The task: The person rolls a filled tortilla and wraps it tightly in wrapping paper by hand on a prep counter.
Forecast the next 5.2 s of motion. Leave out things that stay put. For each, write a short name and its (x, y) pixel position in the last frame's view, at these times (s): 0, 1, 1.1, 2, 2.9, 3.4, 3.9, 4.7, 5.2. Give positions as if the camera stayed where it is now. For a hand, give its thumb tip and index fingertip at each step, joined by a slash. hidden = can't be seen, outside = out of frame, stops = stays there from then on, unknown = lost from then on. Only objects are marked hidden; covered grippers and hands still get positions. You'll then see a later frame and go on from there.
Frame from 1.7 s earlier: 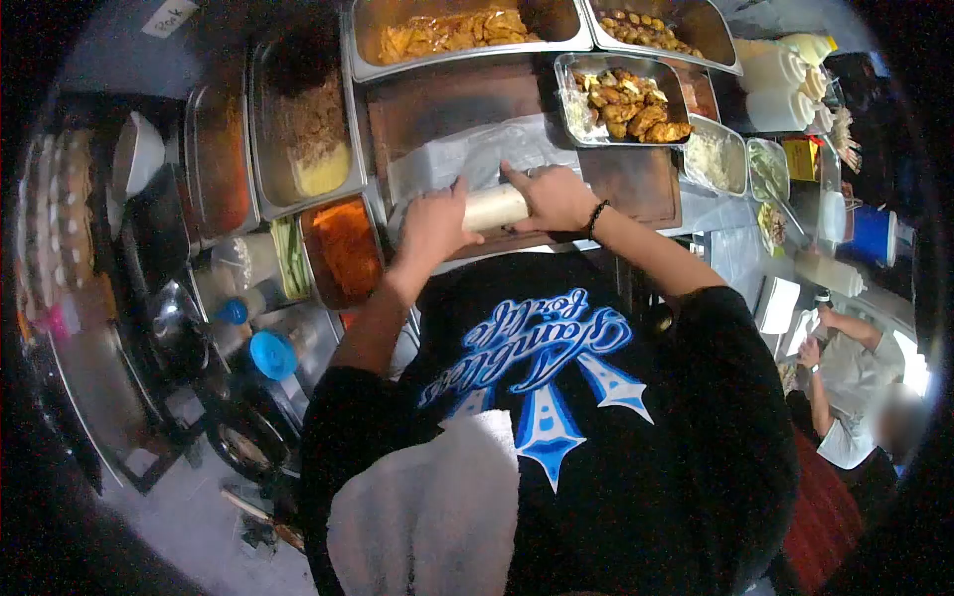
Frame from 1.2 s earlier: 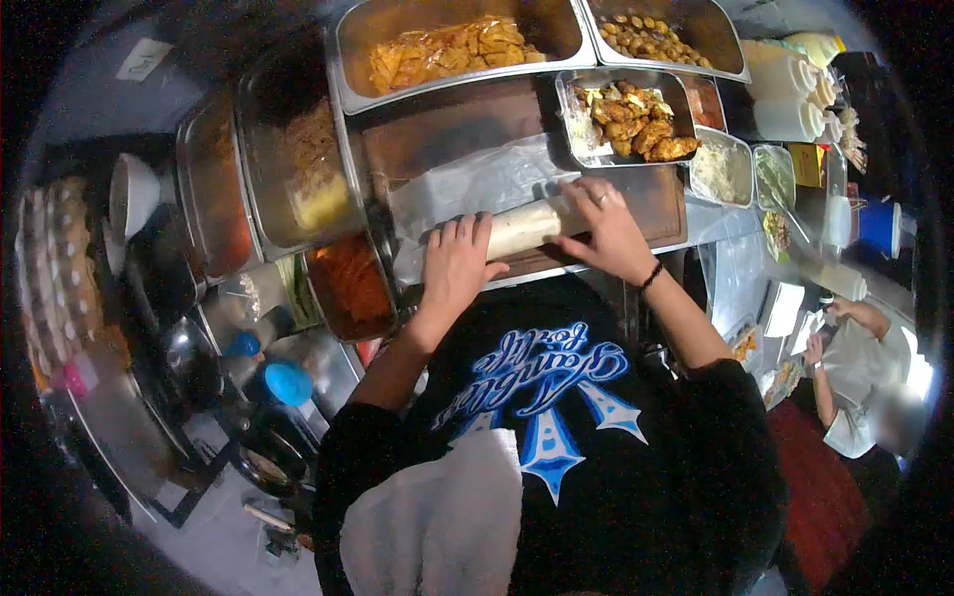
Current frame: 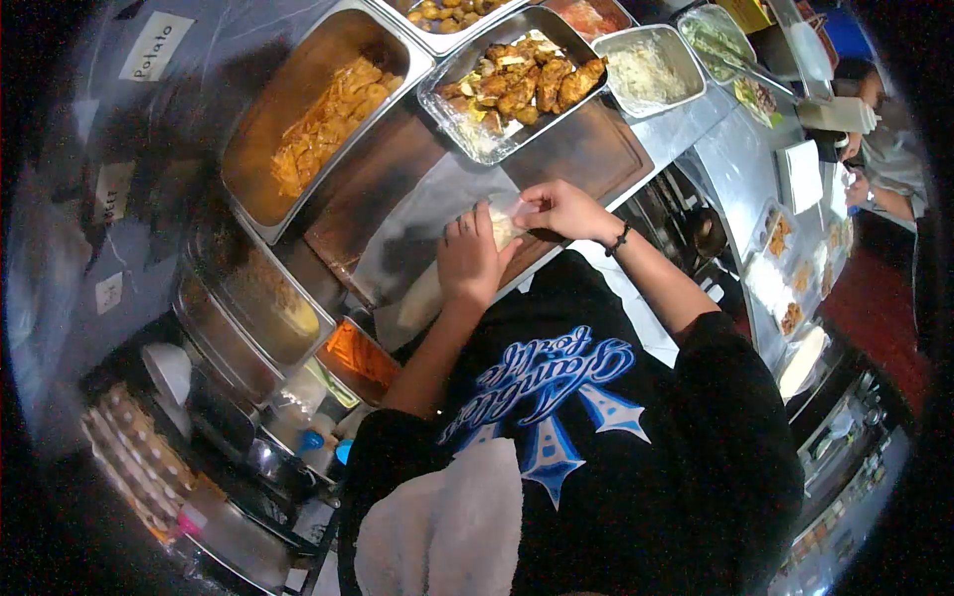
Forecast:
rolled filled tortilla: (459, 268) (456, 271) (458, 272) (458, 270) (459, 271) (457, 271) (459, 270) (447, 276) (441, 282)
translucent white wrapping paper: (440, 243) (432, 244) (434, 245) (433, 247) (435, 248) (433, 247) (433, 247) (423, 242) (421, 253)
left hand: (513, 243)/(481, 202) (516, 243)/(482, 205) (517, 241)/(483, 204) (515, 229)/(487, 219) (515, 237)/(486, 219) (517, 232)/(487, 219) (515, 240)/(486, 209) (445, 304)/(414, 278) (452, 306)/(412, 281)
right hand: (518, 222)/(516, 215) (509, 202)/(508, 205) (510, 201)/(511, 205) (509, 201)/(518, 197) (510, 200)/(514, 197) (507, 200)/(512, 197) (518, 205)/(523, 189) (490, 268)/(469, 228) (474, 291)/(434, 252)

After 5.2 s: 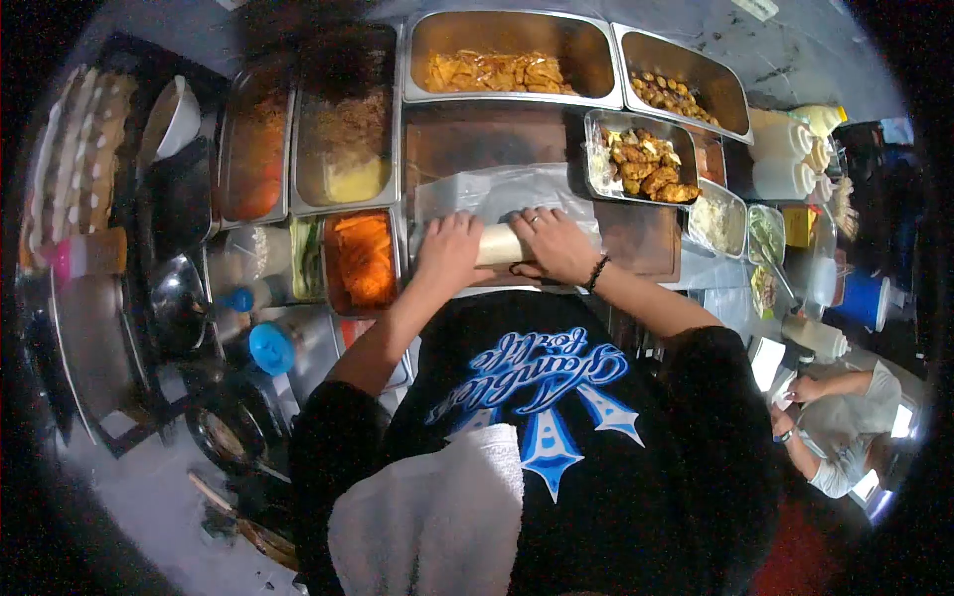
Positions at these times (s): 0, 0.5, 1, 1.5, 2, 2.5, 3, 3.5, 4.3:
left hand: (490, 270)/(476, 227) (481, 214)/(471, 193) (451, 256)/(444, 250) (461, 244)/(448, 252) (452, 252)/(442, 260) (454, 248)/(438, 263) (459, 254)/(446, 264) (438, 244)/(425, 255) (450, 242)/(442, 247)
right hand: (517, 270)/(515, 218) (522, 272)/(517, 229) (521, 272)/(513, 231) (527, 272)/(520, 227) (527, 271)/(515, 228) (526, 271)/(519, 228) (521, 274)/(514, 240) (518, 270)/(515, 234) (526, 267)/(523, 230)

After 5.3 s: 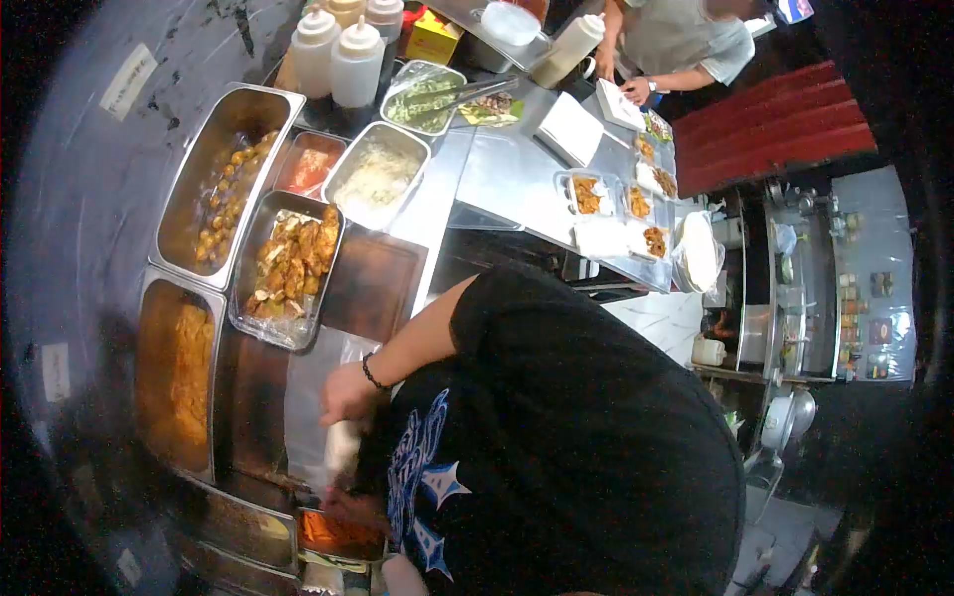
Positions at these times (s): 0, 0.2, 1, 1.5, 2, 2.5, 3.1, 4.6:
left hand: (332, 481)/(318, 491) (343, 493)/(322, 506) (361, 442)/(317, 437) (354, 440)/(297, 437) (358, 452)/(311, 441) (369, 446)/(312, 440) (366, 453)/(312, 444) (368, 445)/(311, 432)
right hand: (345, 421)/(334, 415) (357, 421)/(339, 413) (368, 417)/(326, 410) (371, 414)/(329, 416) (372, 416)/(317, 406) stops

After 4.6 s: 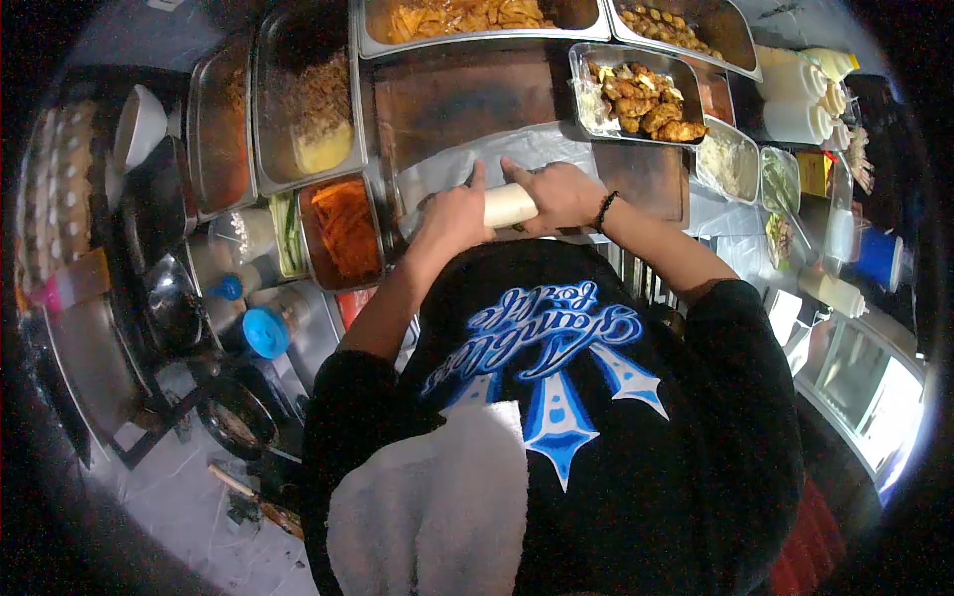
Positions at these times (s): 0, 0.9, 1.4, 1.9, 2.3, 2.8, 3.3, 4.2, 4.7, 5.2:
left hand: (484, 231)/(473, 162) (497, 237)/(482, 195) (471, 221)/(475, 185) (449, 241)/(452, 179) (483, 239)/(473, 166) (497, 230)/(487, 169) (488, 227)/(483, 191) (487, 225)/(478, 179) (460, 229)/(458, 184) (517, 241)/(500, 184)
right hand: (527, 226)/(509, 161) (526, 235)/(519, 181) (521, 232)/(526, 179) (523, 231)/(517, 183) (525, 230)/(517, 186) (524, 228)/(518, 170) (520, 226)/(523, 183) (525, 228)/(518, 183) (522, 230)/(521, 194) (521, 233)/(512, 194)

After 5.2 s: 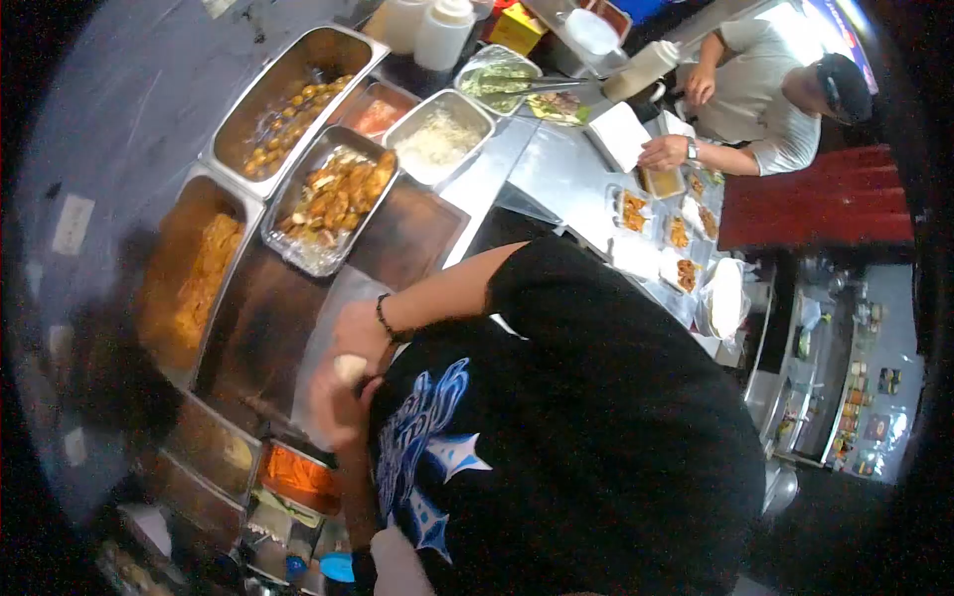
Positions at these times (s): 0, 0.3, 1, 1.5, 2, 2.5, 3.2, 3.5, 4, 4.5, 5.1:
left hand: (380, 381)/(330, 364) (375, 372)/(330, 352) (372, 359)/(335, 335) (385, 342)/(356, 309) (386, 336)/(348, 296) (385, 337)/(349, 299) (392, 330)/(358, 304) stops
right hand: (372, 377)/(342, 360) (375, 379)/(341, 345) (373, 352)/(340, 333) (378, 301)/(393, 289) (383, 293)/(383, 286) (380, 303)/(385, 300) (380, 300)/(387, 300) (379, 309)/(386, 308) (380, 306)/(386, 296) (372, 305)/(378, 301) (369, 306)/(371, 300)

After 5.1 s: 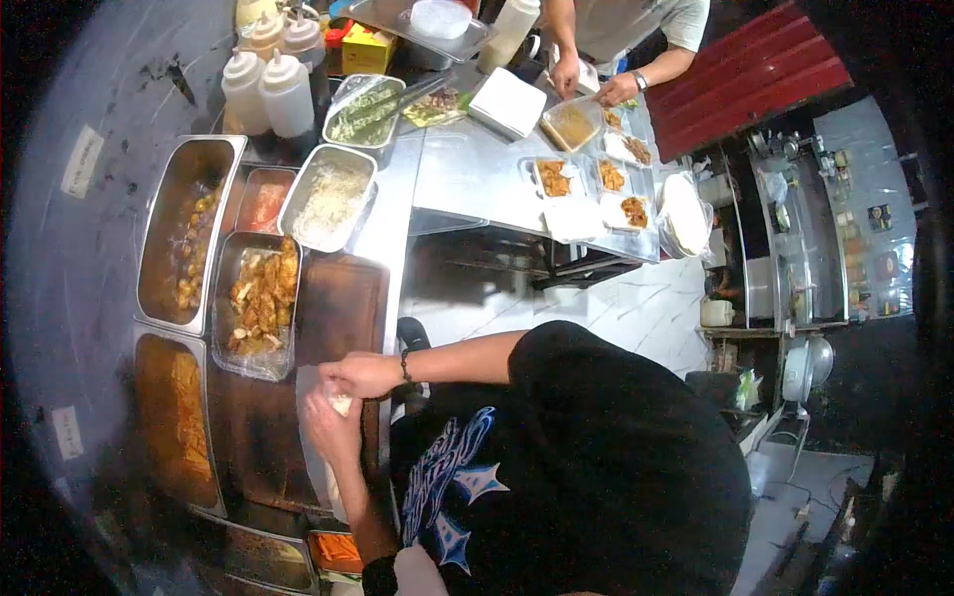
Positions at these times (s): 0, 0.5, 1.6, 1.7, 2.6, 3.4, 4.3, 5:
left hand: (359, 395)/(320, 387) (358, 394)/(319, 389) (357, 397)/(340, 393) (355, 397)/(339, 394) (351, 403)/(318, 380) (352, 403)/(321, 379) (363, 410)/(309, 395) (355, 409)/(308, 390)
right hand: (332, 388)/(332, 382) (334, 382)/(332, 373) (366, 373)/(366, 362) (365, 383)/(365, 371) (358, 393)/(345, 382) (351, 405)/(344, 393) (339, 392)/(344, 387) (336, 404)/(344, 395)

